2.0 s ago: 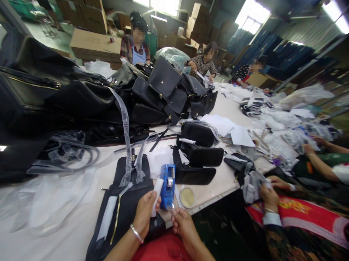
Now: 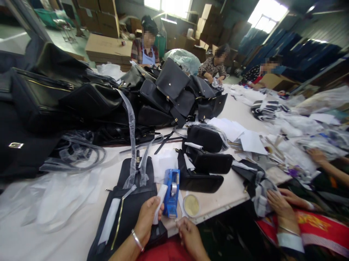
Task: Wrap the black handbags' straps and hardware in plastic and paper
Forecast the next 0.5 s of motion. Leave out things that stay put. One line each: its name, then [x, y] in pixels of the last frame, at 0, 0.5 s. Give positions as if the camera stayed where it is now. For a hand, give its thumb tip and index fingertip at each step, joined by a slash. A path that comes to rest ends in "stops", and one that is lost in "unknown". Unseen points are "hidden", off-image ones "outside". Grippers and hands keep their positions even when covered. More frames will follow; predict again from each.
strip of clear tape: [177, 220] [165, 200]
left hand: [161, 198]/[162, 207] [165, 201]/[167, 202]
right hand: [175, 222]/[178, 231] [167, 202]/[162, 206]

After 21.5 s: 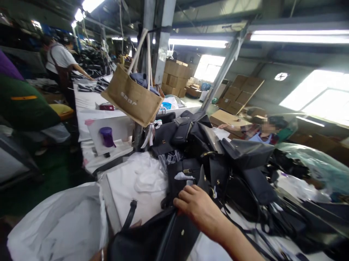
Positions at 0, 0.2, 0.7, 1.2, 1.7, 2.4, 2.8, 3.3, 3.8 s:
black handbag with gold zipper and bundled straps: [158, 238] [153, 230] [154, 233] [155, 250] [156, 243] [159, 240] [162, 248] [169, 251] [180, 249]
right hand: [177, 212]/[177, 208] [180, 212]/[172, 205] [174, 241]/[176, 238] outside [150, 223]/[154, 208] [158, 255]/[157, 239] [153, 256]/[164, 230] [197, 241]/[189, 233] [209, 238]/[202, 231]

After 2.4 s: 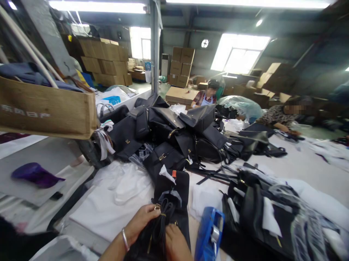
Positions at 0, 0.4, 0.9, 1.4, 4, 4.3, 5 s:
black handbag with gold zipper and bundled straps: [162, 231] [166, 236] [172, 233] [180, 223] [181, 195] [176, 206] [172, 213]
left hand: [161, 210]/[162, 214] [165, 204]/[166, 207] [172, 208]/[172, 197] [190, 197]/[190, 202] unknown
right hand: [165, 243]/[158, 233] [158, 253]/[160, 223] [188, 211]/[180, 209] [196, 201]/[190, 200] [196, 172]/[197, 171] [192, 171]/[193, 171] [183, 195]/[178, 192]

